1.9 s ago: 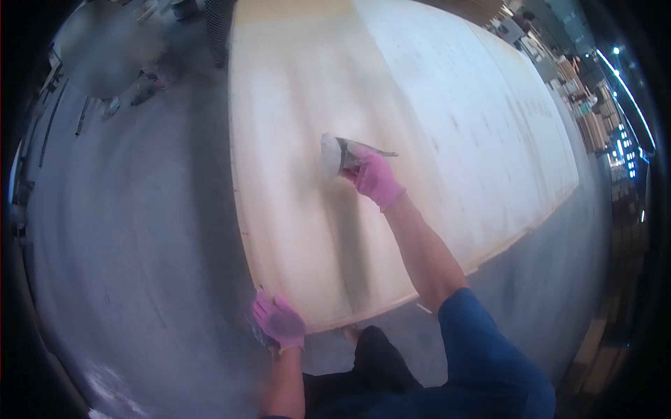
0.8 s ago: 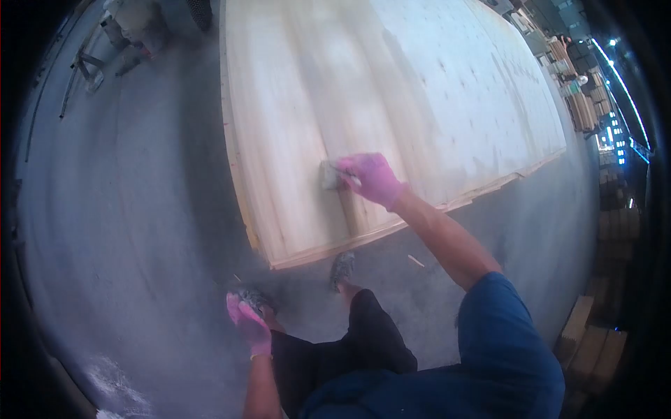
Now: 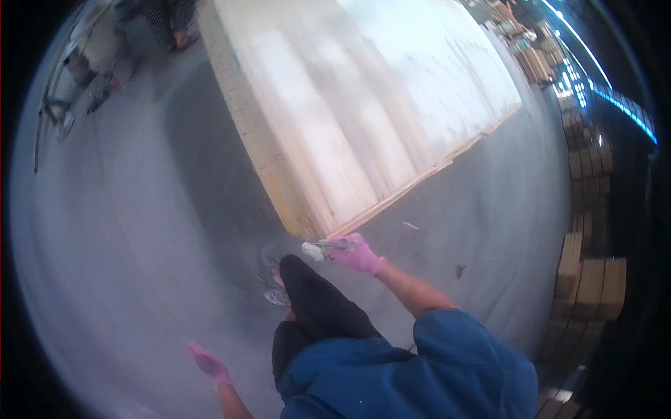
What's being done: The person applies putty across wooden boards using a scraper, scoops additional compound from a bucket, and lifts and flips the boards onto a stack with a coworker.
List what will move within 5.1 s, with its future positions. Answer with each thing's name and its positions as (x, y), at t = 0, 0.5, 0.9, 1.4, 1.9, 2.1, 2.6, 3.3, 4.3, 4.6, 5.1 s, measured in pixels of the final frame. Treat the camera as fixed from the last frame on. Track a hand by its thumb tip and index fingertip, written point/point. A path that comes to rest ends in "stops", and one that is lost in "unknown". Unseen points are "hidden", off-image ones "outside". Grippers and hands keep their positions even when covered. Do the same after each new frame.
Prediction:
putty scraper: (321, 249) (375, 196) (392, 204) (352, 224) (339, 67) (388, 57) outside outside outside outside (159, 44)
left hand: (194, 345)/(188, 340) (134, 299)/(138, 300) (111, 205)/(116, 214) (164, 145)/(168, 155) (101, 192)/(103, 192) (90, 247)/(97, 247) (72, 98)/(77, 104) outside outside outside outside
right hand: (331, 256)/(324, 243) (379, 192)/(379, 187) (402, 201)/(401, 203) (349, 231)/(358, 221) (350, 59)/(343, 63) (404, 42)/(387, 48) outside outside outside outside (155, 42)/(153, 52)

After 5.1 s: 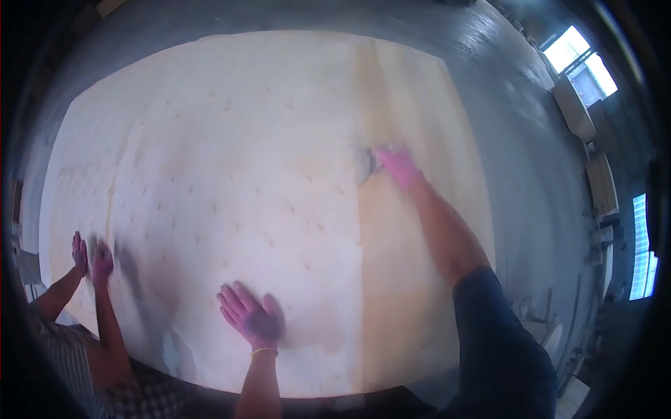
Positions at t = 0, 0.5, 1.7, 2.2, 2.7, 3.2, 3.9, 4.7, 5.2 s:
putty scraper: (371, 162) (386, 405) outside outside outside outside (356, 402) outside outside
left hand: (264, 300)/(233, 286) outside outside outside outside outside unknown
right hand: (376, 149)/(379, 150) (390, 410)/(387, 403) outside outside outside outside (359, 409)/(359, 400) outside outside

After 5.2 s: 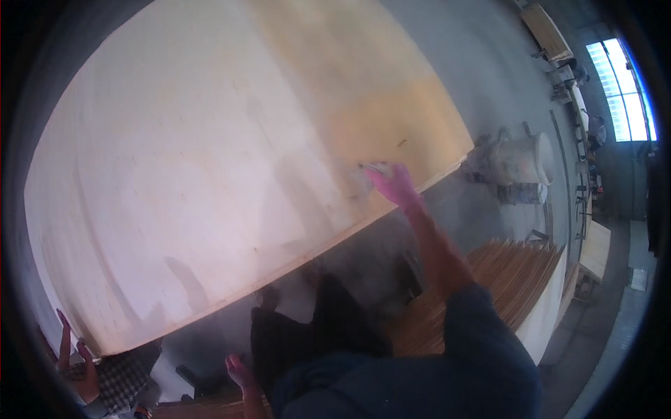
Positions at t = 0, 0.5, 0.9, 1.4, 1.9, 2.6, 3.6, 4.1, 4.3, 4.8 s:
putty scraper: (371, 171) (282, 204) (401, 163) (439, 93) (323, 91) (394, 109) (540, 99) hidden hidden hidden
left hand: (234, 355)/(235, 350) (180, 285)/(192, 285) (221, 277)/(222, 277) (329, 249)/(327, 248) (432, 355)/(420, 385) (429, 353)/(418, 387) (401, 201)/(390, 208) (426, 100)/(422, 103) (415, 94)/(414, 98) (428, 66)/(418, 77)
right hand: (370, 173)/(371, 172) (288, 204)/(288, 197) (411, 159)/(405, 161) (443, 92)/(438, 94) (316, 81)/(314, 90) (397, 101)/(391, 108) (540, 100)/(540, 101) (450, 39)/(453, 46) (402, 34)/(406, 39) (392, 38)/(390, 45)

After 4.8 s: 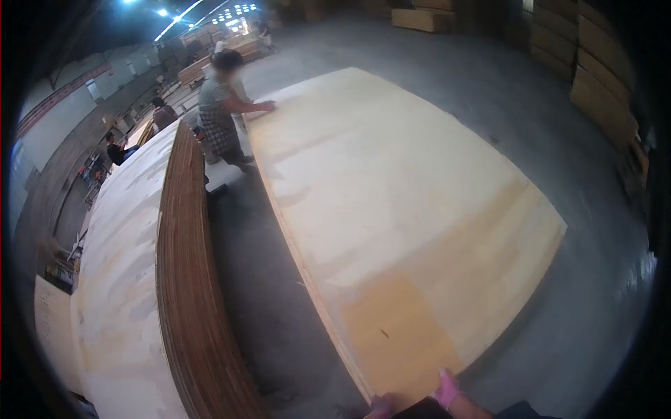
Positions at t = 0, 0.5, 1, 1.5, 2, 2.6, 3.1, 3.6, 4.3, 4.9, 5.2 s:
large plywood sheet: (388, 189) (388, 189) (388, 189) (388, 189) (388, 189) (388, 189) (388, 189) (351, 216) (348, 213) (346, 214) (345, 223)
left hand: (405, 405)/(397, 399) outside/(323, 414) outside/(293, 418) outside outside outside outside (344, 411)/(344, 403) (344, 399)/(349, 396) (344, 398)/(346, 394) (341, 403)/(344, 397)
right hand: (439, 372)/(435, 372) (421, 387)/(422, 389) (406, 389)/(413, 390) (407, 389)/(413, 391) (411, 386)/(421, 386) (411, 386)/(410, 386) (415, 376)/(410, 375) (425, 383)/(413, 381) (450, 390)/(454, 393) (428, 399)/(428, 402) (433, 402)/(434, 405)

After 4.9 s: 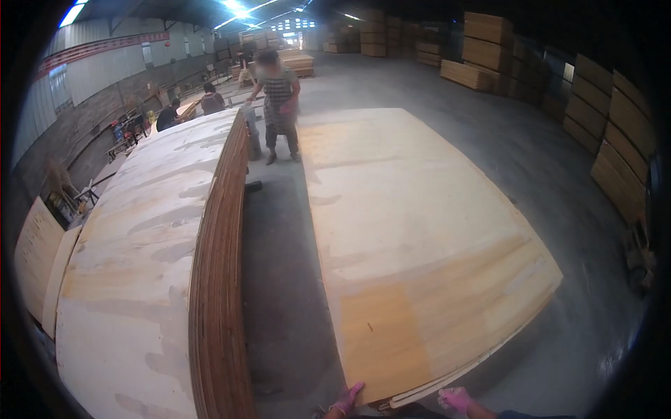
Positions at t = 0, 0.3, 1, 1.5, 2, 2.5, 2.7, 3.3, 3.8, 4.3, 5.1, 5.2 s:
large plywood sheet: (401, 213) (406, 215) (411, 221) (384, 247) (387, 228) (254, 232) (147, 287) (112, 375) (109, 348) (111, 338) outside outside
left hand: (361, 384)/(360, 383) (363, 383)/(363, 381) (362, 390)/(366, 390) outside outside outside outside unknown
right hand: (442, 392)/(441, 396) (447, 395)/(446, 399) (451, 398)/(452, 403) (477, 360)/(466, 354) (507, 336)/(496, 328) unknown

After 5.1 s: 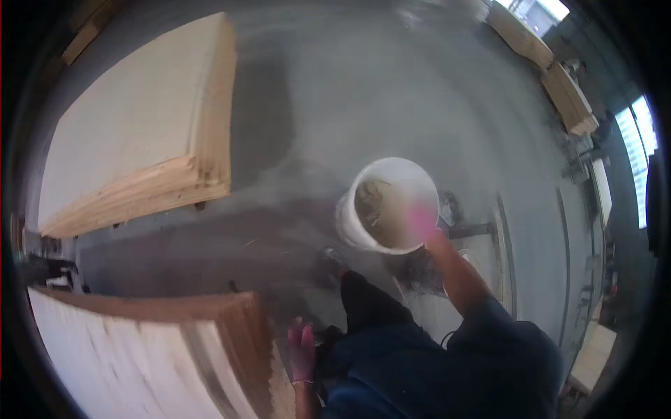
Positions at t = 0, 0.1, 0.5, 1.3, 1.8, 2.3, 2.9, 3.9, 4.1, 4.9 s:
putty scraper: hidden hidden hidden (365, 232) (375, 208) (331, 309) outside outside outside outside
left hand: (310, 331)/(306, 321) (320, 300)/(315, 288) (373, 234)/(363, 230) (374, 237)/(366, 239) (364, 233)/(356, 234) (335, 366)/(305, 351) outside unknown
right hand: (401, 212)/(400, 211) (393, 212)/(392, 212) (365, 211)/(368, 206) (363, 233)/(368, 234) (380, 207)/(377, 209) (328, 320)/(312, 322) outside outside stops

